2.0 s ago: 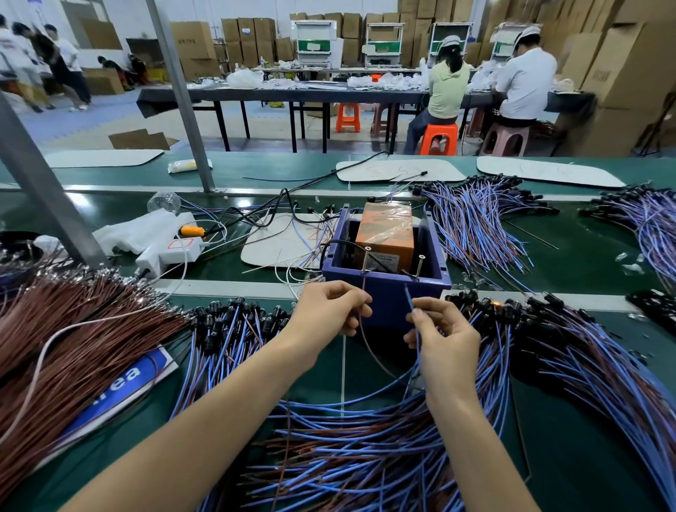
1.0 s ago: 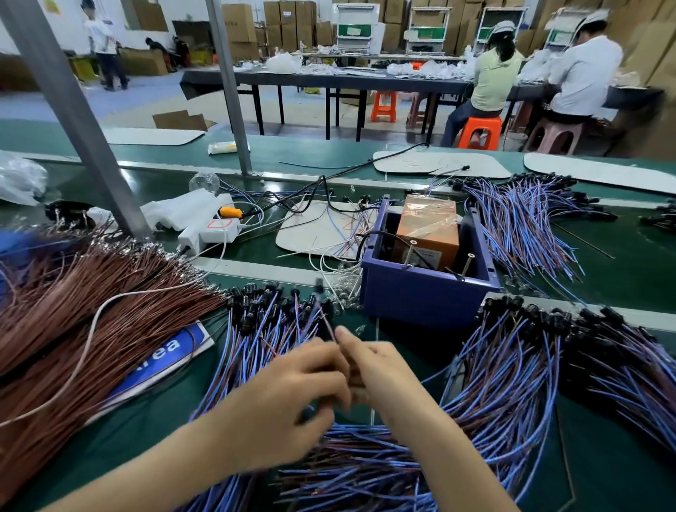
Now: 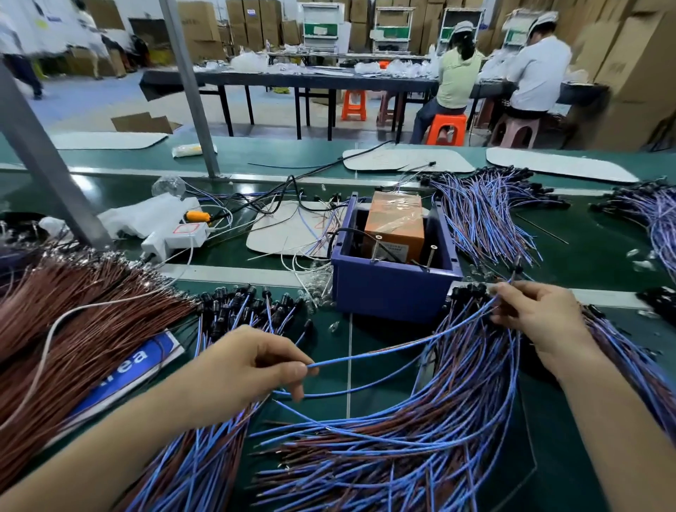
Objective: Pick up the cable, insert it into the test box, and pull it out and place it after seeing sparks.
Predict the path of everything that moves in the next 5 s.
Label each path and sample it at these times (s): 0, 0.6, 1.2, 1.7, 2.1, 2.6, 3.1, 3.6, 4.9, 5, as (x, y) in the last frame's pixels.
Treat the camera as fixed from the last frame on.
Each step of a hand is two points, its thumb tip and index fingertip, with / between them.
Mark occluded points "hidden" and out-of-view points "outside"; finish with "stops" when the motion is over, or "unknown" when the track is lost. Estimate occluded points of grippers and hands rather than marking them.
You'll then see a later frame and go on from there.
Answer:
blue and brown cable with bulb socket: (407, 344) (449, 366) (420, 359) (423, 357) (423, 356) (454, 393) hidden hidden hidden hidden
blue and brown cable with bulb socket: hidden hidden hidden hidden hidden hidden hidden (230, 414) (418, 400) (426, 396)
left hand: (309, 364)/(318, 380) (352, 312)/(352, 302) (383, 284)/(389, 289) (378, 273)/(386, 280) (376, 271)/(383, 279) (354, 387)/(356, 401) (296, 348)/(314, 339) (265, 329)/(279, 324) (352, 346)/(359, 350) (354, 312)/(356, 309)
right hand: (498, 282)/(489, 297) (347, 305)/(342, 295) (436, 300)/(425, 285) (429, 300)/(421, 283) (427, 301)/(419, 284) (367, 404)/(352, 397) (287, 386)/(289, 381) (287, 369)/(304, 405) (373, 311)/(370, 303) (358, 321)/(348, 309)

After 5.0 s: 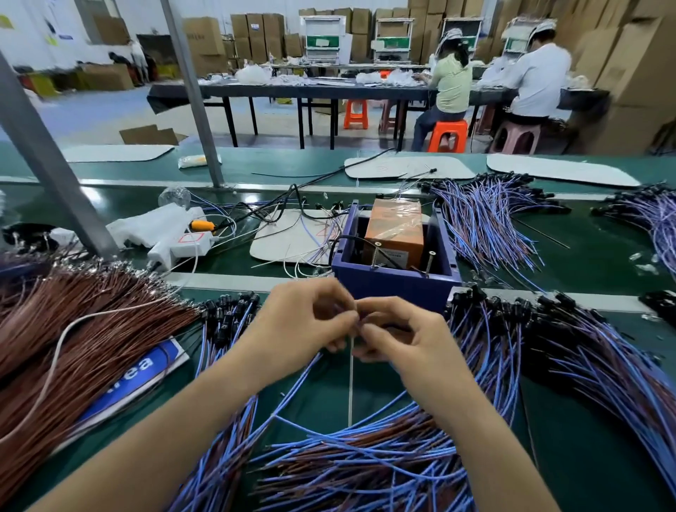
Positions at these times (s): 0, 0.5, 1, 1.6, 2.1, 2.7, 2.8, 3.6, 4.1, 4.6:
blue and brown cable with bulb socket: (425, 399) (421, 377) (424, 372) (425, 372) (413, 391) hidden hidden hidden hidden hidden
blue and brown cable with bulb socket: hidden hidden hidden hidden hidden (297, 380) (292, 368) (405, 346) (449, 364) (427, 385)
left hand: (354, 317)/(356, 313) (381, 283)/(387, 285) (372, 277)/(381, 285) (374, 277)/(380, 285) (382, 311)/(385, 321) (298, 373)/(294, 370) (289, 364)/(286, 359) (307, 380)/(317, 384) (363, 371)/(360, 364) (386, 314)/(389, 318)
right hand: (358, 325)/(348, 314) (429, 301)/(417, 293) (429, 305)/(417, 292) (431, 308)/(417, 295) (392, 360)/(382, 359) (321, 361)/(311, 344) (313, 355)/(314, 347) (506, 306)/(488, 307) (364, 347)/(333, 333) (384, 320)/(373, 321)

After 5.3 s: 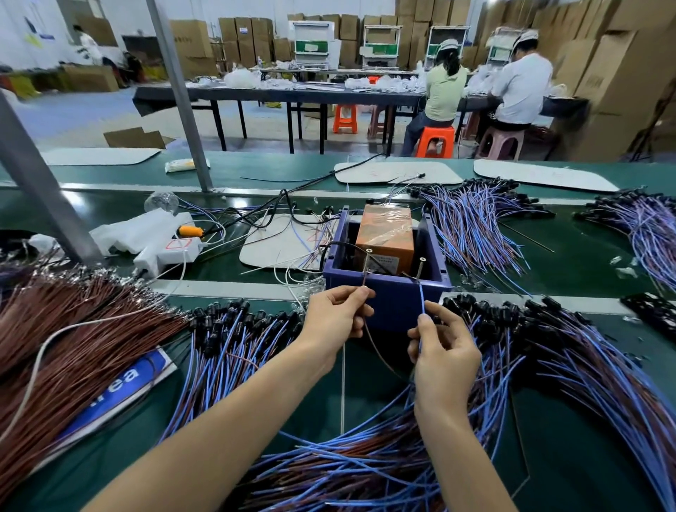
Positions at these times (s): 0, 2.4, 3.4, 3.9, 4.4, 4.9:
blue and brown cable with bulb socket: (412, 382) (422, 408) hidden hidden hidden hidden
blue and brown cable with bulb socket: hidden hidden hidden (201, 409) (367, 356) (407, 392)
left hand: (367, 289)/(377, 295) (325, 488)/(323, 500) (271, 406)/(295, 391) (226, 332)/(224, 323) (361, 366)/(363, 369) (307, 390)/(305, 408)
right hand: (423, 315)/(421, 305) (458, 360)/(441, 337) (455, 363)/(444, 349) (421, 346)/(406, 338) (408, 304)/(386, 338) (491, 305)/(498, 343)

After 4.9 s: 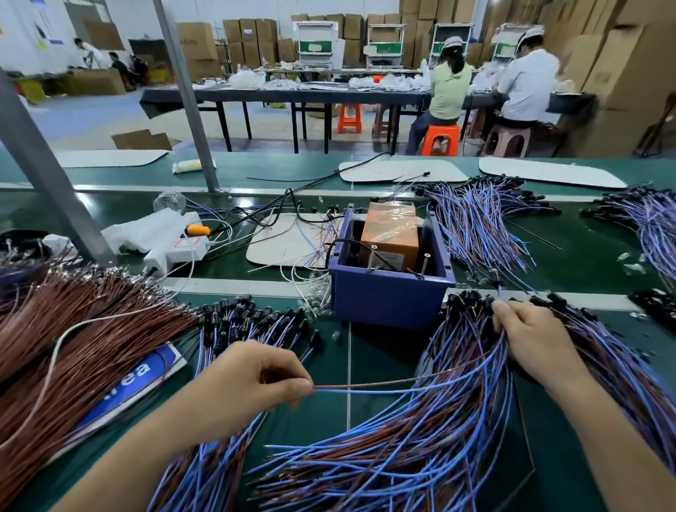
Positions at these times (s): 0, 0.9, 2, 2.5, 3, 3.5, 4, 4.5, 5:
blue and brown cable with bulb socket: (412, 385) (411, 386) (414, 365) (415, 375) (409, 407) hidden hidden hidden hidden
blue and brown cable with bulb socket: hidden hidden hidden hidden hidden (307, 360) (415, 380) (419, 396) (419, 386)
left hand: (314, 383)/(312, 399) (369, 322)/(371, 325) (370, 284)/(379, 290) (374, 298)/(385, 308) (286, 390)/(284, 366) (319, 356)/(321, 359) (337, 394)/(346, 406) (343, 386)/(350, 394) (361, 321)/(358, 320)
right hand: (495, 300)/(502, 338) (373, 330)/(371, 329) (420, 312)/(417, 304) (391, 339)/(385, 330) (363, 390)/(349, 408) (340, 350)/(326, 322) (484, 320)/(466, 312) (382, 334)/(380, 313) (367, 333)/(361, 334)

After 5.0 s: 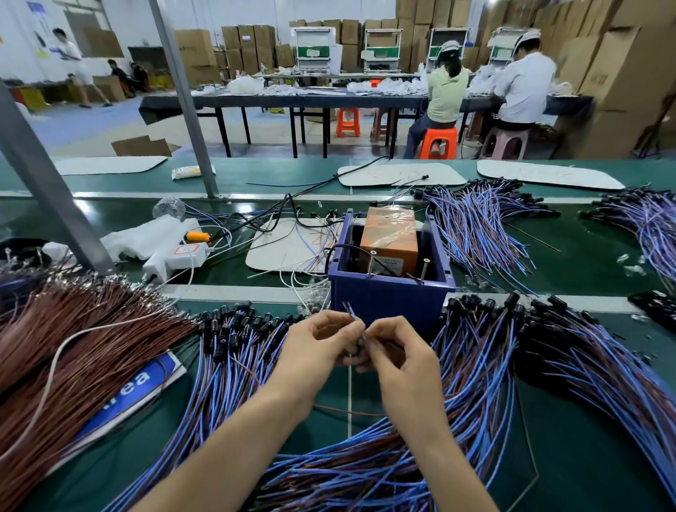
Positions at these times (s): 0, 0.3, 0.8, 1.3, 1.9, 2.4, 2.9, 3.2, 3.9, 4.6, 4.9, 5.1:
blue and brown cable with bulb socket: (420, 393) (419, 385) (416, 378) (411, 384) hidden hidden hidden hidden hidden hidden hidden hidden
blue and brown cable with bulb socket: hidden hidden hidden hidden hidden hidden (233, 416) (330, 373) (421, 383) (428, 391) stops
left hand: (362, 327)/(358, 326) (381, 301)/(384, 305) (380, 286)/(385, 290) (367, 311)/(386, 311) (308, 403)/(319, 405) (263, 357)/(276, 350) (271, 341)/(271, 342) (334, 354)/(339, 353) (315, 398)/(326, 407) (362, 337)/(353, 323) (394, 303)/(393, 309) (406, 295)/(408, 301)
right hand: (367, 339)/(362, 340) (408, 322)/(397, 315) (415, 318)/(409, 300) (405, 329)/(402, 308) (329, 409)/(338, 416) (328, 389)/(323, 406) (338, 384)/(327, 402) (352, 347)/(330, 360) (513, 332)/(478, 335) (363, 334)/(349, 324) (400, 315)/(395, 309) (419, 310)/(412, 304)

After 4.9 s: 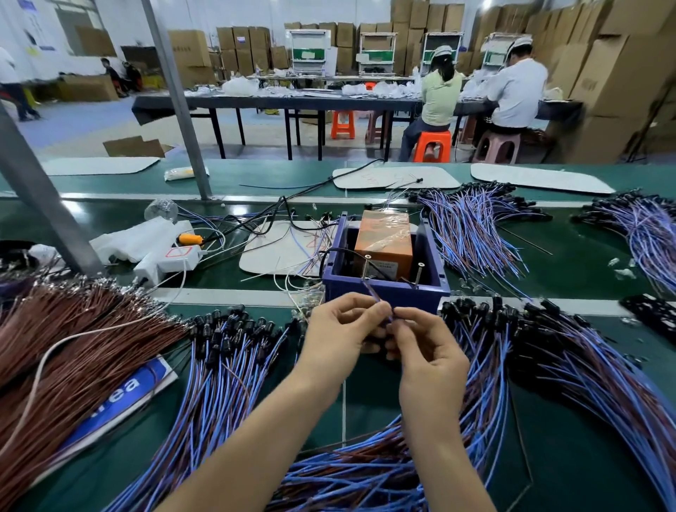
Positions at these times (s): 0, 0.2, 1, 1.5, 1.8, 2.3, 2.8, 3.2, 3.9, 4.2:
blue and brown cable with bulb socket: (423, 396) (423, 392) (411, 400) (410, 402) (410, 403) (411, 403) (409, 405) (412, 427) hidden hidden
blue and brown cable with bulb socket: hidden hidden hidden hidden hidden hidden hidden hidden (242, 412) (284, 372)
left hand: (388, 308)/(388, 315) (400, 299)/(402, 306) (371, 291)/(381, 299) (366, 293)/(376, 300) (369, 294)/(377, 300) (369, 294)/(377, 301) (373, 297)/(382, 303) (309, 330)/(327, 326) (244, 342)/(283, 326) (312, 405)/(383, 401)
right hand: (395, 320)/(389, 314) (414, 315)/(406, 309) (438, 332)/(433, 310) (432, 330)/(425, 309) (435, 329)/(430, 308) (436, 332)/(429, 311) (422, 333)/(410, 316) (361, 395)/(343, 411) (334, 357)/(317, 387) (318, 325)/(297, 339)

